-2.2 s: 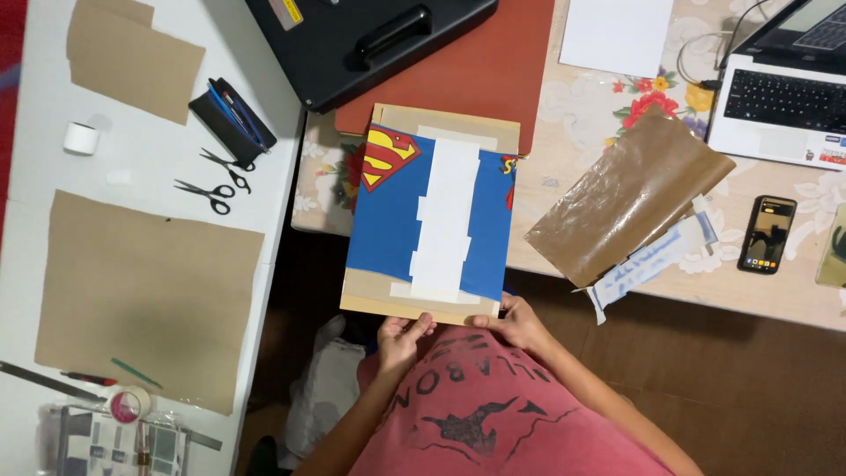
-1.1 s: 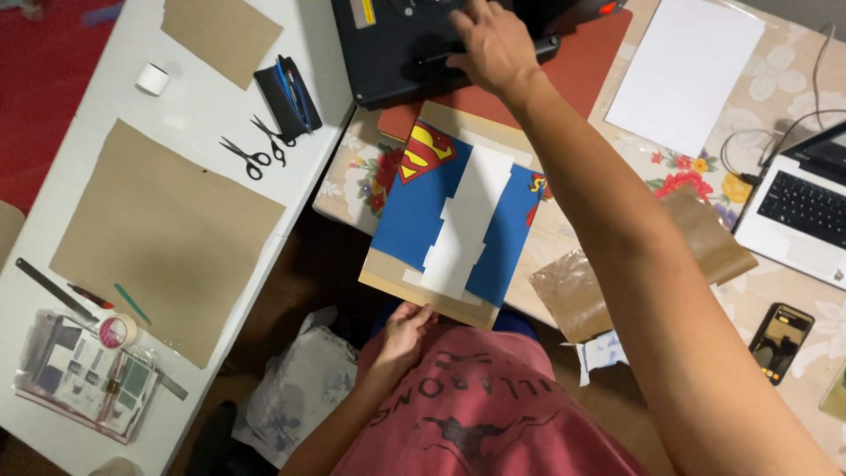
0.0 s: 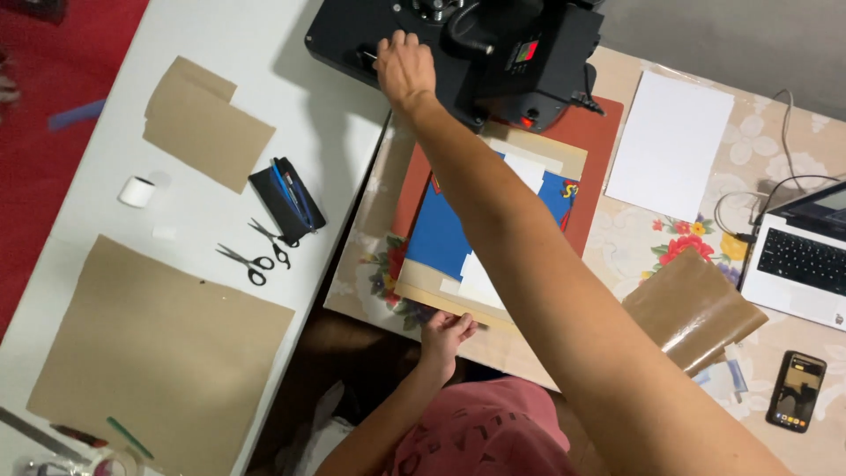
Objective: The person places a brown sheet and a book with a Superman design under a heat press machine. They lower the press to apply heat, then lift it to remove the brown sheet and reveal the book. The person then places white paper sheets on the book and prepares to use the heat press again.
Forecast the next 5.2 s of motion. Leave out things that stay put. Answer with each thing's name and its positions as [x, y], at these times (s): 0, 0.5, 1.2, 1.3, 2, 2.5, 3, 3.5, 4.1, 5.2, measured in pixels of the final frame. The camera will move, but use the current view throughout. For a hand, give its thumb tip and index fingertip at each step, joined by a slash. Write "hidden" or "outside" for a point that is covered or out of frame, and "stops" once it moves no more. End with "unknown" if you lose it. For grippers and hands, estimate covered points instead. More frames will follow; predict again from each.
Superman book cover taped on cardboard: [486, 231] [491, 217] [494, 208] [494, 210] [503, 209] stops
white paper sheet: [669, 145] [669, 145] [669, 145] [669, 145] [669, 145] [660, 141] [663, 259] [495, 254] [430, 214] [437, 188]
left hand: [470, 316]/[463, 321] [469, 307]/[464, 310] [473, 300]/[466, 296] [472, 300]/[464, 296] [464, 320]/[458, 319] [490, 323]/[485, 325] [544, 294]/[559, 312] [433, 286]/[411, 269] [389, 253]/[371, 262] [485, 204]/[490, 178]
right hand: [377, 58]/[386, 55] [367, 57]/[382, 51] [637, 227]/[639, 231] [650, 225]/[657, 232] [677, 210]/[692, 210] [685, 208]/[683, 206] [660, 327]/[658, 328] [579, 371]/[561, 330] [466, 309]/[470, 260] [451, 276]/[452, 238]

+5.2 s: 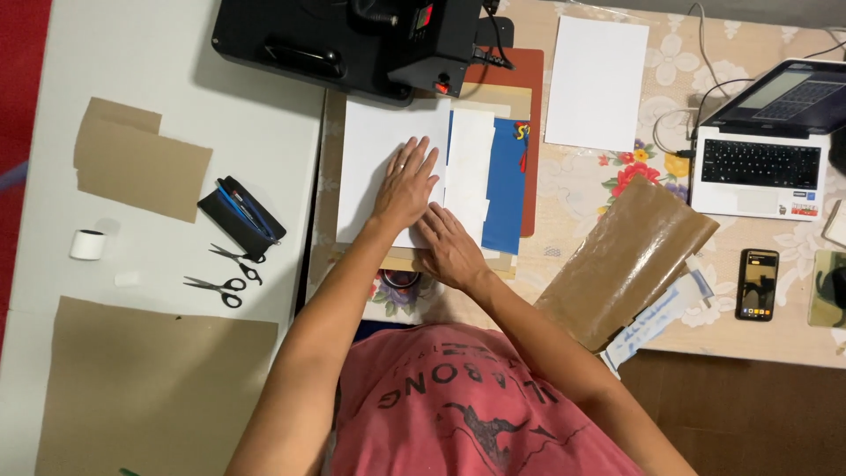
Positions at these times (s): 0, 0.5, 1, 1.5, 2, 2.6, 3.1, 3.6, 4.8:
Superman book cover taped on cardboard: [456, 182] [456, 182] [456, 182] [456, 182] [456, 182] [456, 182] [456, 182] [454, 185] [456, 160]
white paper sheet: [596, 83] [596, 83] [596, 83] [604, 77] [660, 98] [548, 188] [541, 191] [541, 183] [534, 148]
left hand: [438, 177]/[437, 150] [446, 165]/[445, 138] [460, 176]/[461, 147] [478, 248]/[480, 227] [530, 243]/[519, 231] [501, 248]/[497, 253] [498, 248]/[493, 253] [477, 270]/[462, 273] [474, 235]/[472, 245]
right hand: [422, 256]/[413, 218] [452, 239]/[450, 209] [607, 141]/[637, 154] [637, 136]/[638, 138] [673, 204]/[678, 206] [572, 265]/[581, 264] [570, 266]/[584, 264] [573, 252]/[585, 251] [567, 215]/[578, 210]

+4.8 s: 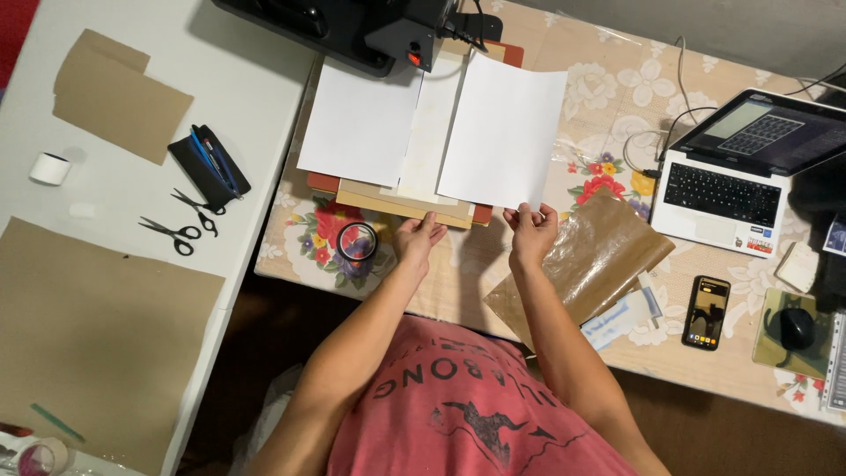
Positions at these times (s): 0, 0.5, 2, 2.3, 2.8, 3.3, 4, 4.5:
Superman book cover taped on cardboard: [424, 135] [410, 148] stops
black swing-away heat press head: [330, 19] [330, 19] [330, 19] [330, 19] outside outside outside [355, 16]
white paper sheet: [502, 135] [506, 134] [494, 135] [488, 133] [488, 126] stops
left hand: [430, 210]/[428, 222] [502, 181]/[495, 148] [500, 176]/[481, 152] [437, 184]/[424, 161] [273, 26]/outside [290, 20]/outside [291, 23]/outside [320, 80]/[328, 61]
right hand: [525, 206]/[538, 204] [523, 208]/[536, 206] [467, 116]/[467, 95] [481, 113]/[482, 91] [493, 252]/[496, 244] [380, 148]/[386, 135] [386, 64]/[386, 31] [411, 74]/[413, 47]

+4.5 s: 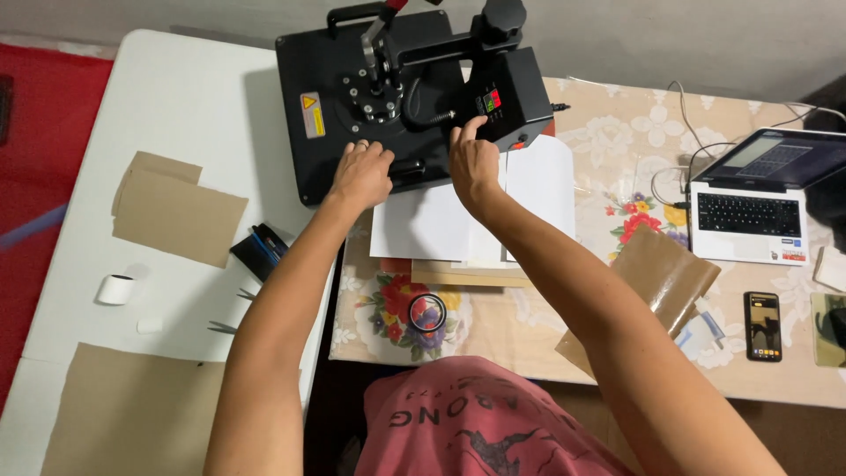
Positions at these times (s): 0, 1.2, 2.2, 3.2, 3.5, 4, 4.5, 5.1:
black swing-away heat press head: [383, 106] [399, 151] [364, 100] [366, 106] [376, 124] [408, 166] [443, 179] [455, 185]
white paper sheet: [539, 189] [571, 209] [633, 214] stops
left hand: [386, 178]/[388, 159] [463, 221]/[461, 208] [353, 171]/[347, 162] [367, 176]/[361, 165] [402, 203]/[394, 188] [482, 226]/[477, 215] [546, 223]/[539, 197] [556, 209]/[561, 190]
right hand: [471, 163]/[470, 139] [554, 175]/[563, 158] [634, 348]/[664, 354] [530, 284]/[529, 265] [526, 283]/[524, 264] [542, 285]/[541, 269] [587, 177]/[593, 157] [549, 120]/[551, 82]

